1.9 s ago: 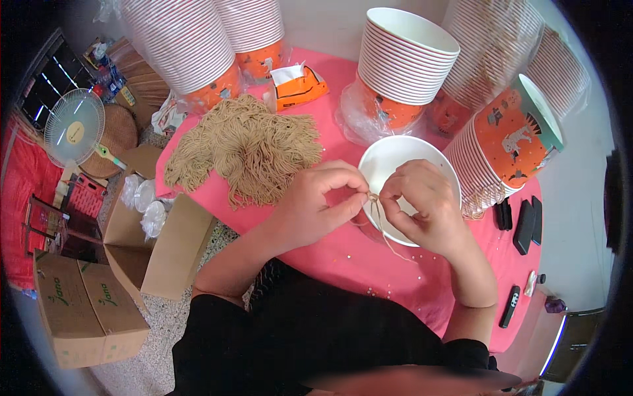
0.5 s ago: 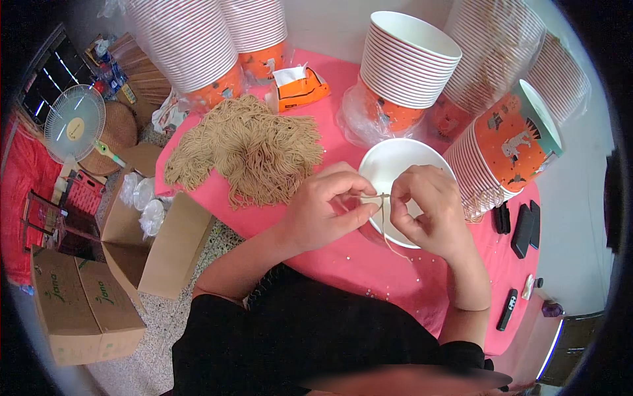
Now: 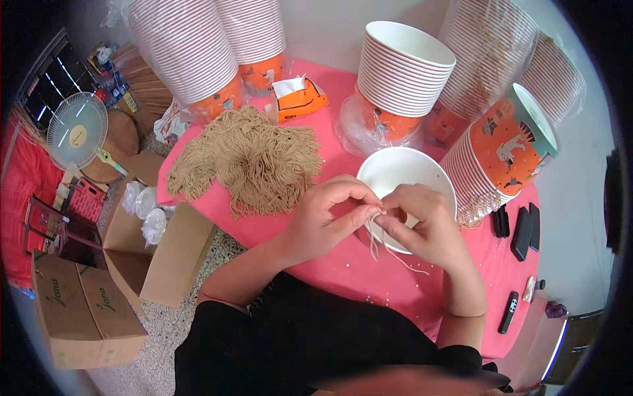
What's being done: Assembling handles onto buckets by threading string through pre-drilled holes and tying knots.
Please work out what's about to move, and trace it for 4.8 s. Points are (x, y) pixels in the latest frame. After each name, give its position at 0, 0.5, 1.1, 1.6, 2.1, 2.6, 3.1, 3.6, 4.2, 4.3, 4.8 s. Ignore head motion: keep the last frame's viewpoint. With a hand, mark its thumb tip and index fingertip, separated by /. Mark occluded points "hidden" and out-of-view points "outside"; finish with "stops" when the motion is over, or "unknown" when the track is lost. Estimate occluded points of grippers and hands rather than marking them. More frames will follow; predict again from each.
orange paper bucket with white interior: (405, 200) (405, 200) (406, 195) (420, 214) (392, 191) (395, 203) (395, 203) (395, 203) (395, 192) (401, 187) (404, 185)
piece of tan string: (381, 220) (395, 218) (463, 190) (465, 197) (428, 152) (412, 174) (388, 190) (396, 200) (404, 198) (408, 187) (411, 186)
left hand: (370, 210)/(372, 204) (381, 220)/(378, 211) (365, 222)/(363, 216) (354, 228)/(362, 209) (354, 184)/(350, 171) (388, 210)/(392, 196) (344, 191)/(349, 185) (367, 208)/(362, 203) (343, 233)/(353, 224) stops
right hand: (383, 217)/(389, 211) (397, 212)/(394, 219) (546, 155)/(542, 174) (529, 156)/(522, 174) (480, 146)/(466, 157) (439, 173)/(433, 164) (439, 160)/(439, 152) (386, 215)/(381, 203) (393, 221)/(390, 217) (393, 222)/(389, 218) (393, 227)/(390, 221)

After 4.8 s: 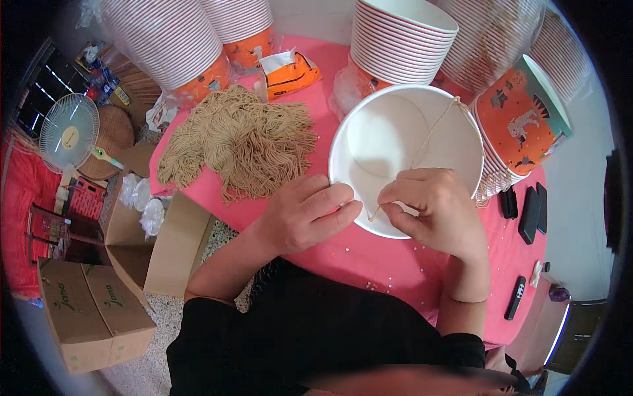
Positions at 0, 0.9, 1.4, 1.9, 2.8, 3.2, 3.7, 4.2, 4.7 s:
orange paper bucket with white interior: (405, 161) (402, 155) (403, 153) (402, 153) (395, 140) (395, 140) (395, 140) (396, 146) (406, 143)
piece of tan string: (414, 163) (407, 167) (410, 163) (409, 165) (406, 159) (404, 160) (403, 166) (400, 150) (405, 153)
left hand: (339, 217)/(354, 204) (342, 213)/(356, 200) (344, 212)/(358, 199) (343, 210)/(355, 197) (365, 163)/(366, 166) (369, 171)/(364, 168) (372, 179)/(366, 167) (345, 192)/(355, 179) (344, 196)/(358, 183)
right hand: (395, 209)/(392, 203) (389, 213)/(386, 208) (387, 207)/(390, 205) (397, 207)/(397, 204) (401, 163)/(401, 163) (398, 163)/(400, 162) (387, 172)/(388, 167) (388, 182)/(387, 177) (390, 197)/(397, 192)

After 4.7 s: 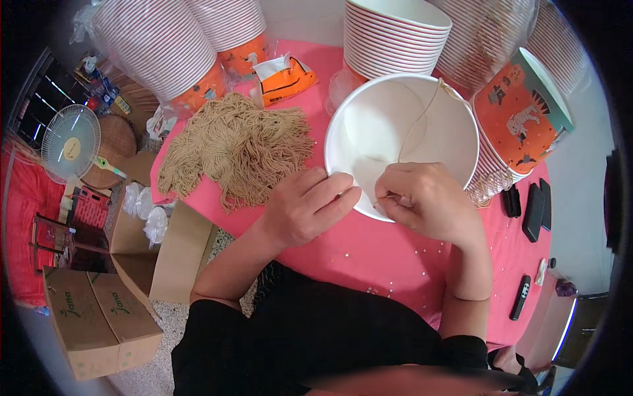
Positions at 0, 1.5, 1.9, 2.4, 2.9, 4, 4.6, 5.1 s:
orange paper bucket with white interior: (402, 147) (377, 148) (383, 157) stops
piece of tan string: (401, 156) (376, 171) (378, 186) (372, 159) (360, 163) (353, 177) (369, 159) (359, 172)
left hand: (340, 203)/(354, 190) (325, 175)/(325, 168) (311, 135)/(328, 139) (362, 179)/(361, 175) (348, 164)/(350, 161) (347, 184)/(351, 182) (339, 186)/(340, 183) (347, 177)/(351, 174)
right hand: (387, 202)/(394, 197) (382, 195)/(385, 171) (395, 191)/(386, 183) (383, 161)/(381, 152) (377, 175)/(380, 170) (362, 187)/(368, 175) (396, 156)/(401, 151) (373, 184)/(375, 173)

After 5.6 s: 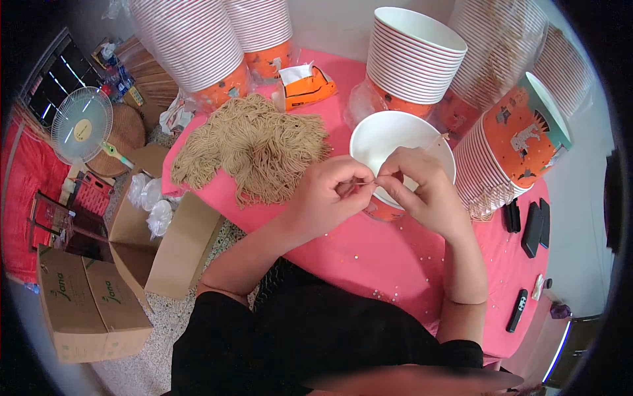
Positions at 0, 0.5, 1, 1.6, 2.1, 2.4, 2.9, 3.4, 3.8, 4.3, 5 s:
orange paper bucket with white interior: (400, 165) (400, 165) (400, 165) (400, 165) (400, 165) (400, 165) (400, 165) (400, 165) (400, 165) (412, 180) (417, 224)
piece of tan string: (376, 181) (380, 182) (374, 180) (379, 177) (378, 177) (378, 177) (383, 178) (384, 177) (382, 185) (416, 168) (491, 222)
left hand: (369, 190)/(367, 183) (367, 185)/(363, 181) (361, 182)/(362, 184) (368, 180)/(369, 178) (364, 179)/(355, 174) (361, 178)/(358, 172) (366, 182)/(370, 175) (367, 173)/(368, 162) (363, 191)/(361, 185) (352, 190)/(362, 184) (347, 247)/(350, 223)
right hand: (382, 185)/(387, 179) (385, 177)/(389, 173) (377, 191)/(379, 182) (388, 181)/(394, 178) (386, 179)/(394, 178) (388, 181)/(395, 179) (389, 180)/(395, 176) (397, 176)/(403, 172) (402, 193)/(399, 180) (472, 150)/(483, 148) (441, 155)/(440, 150)

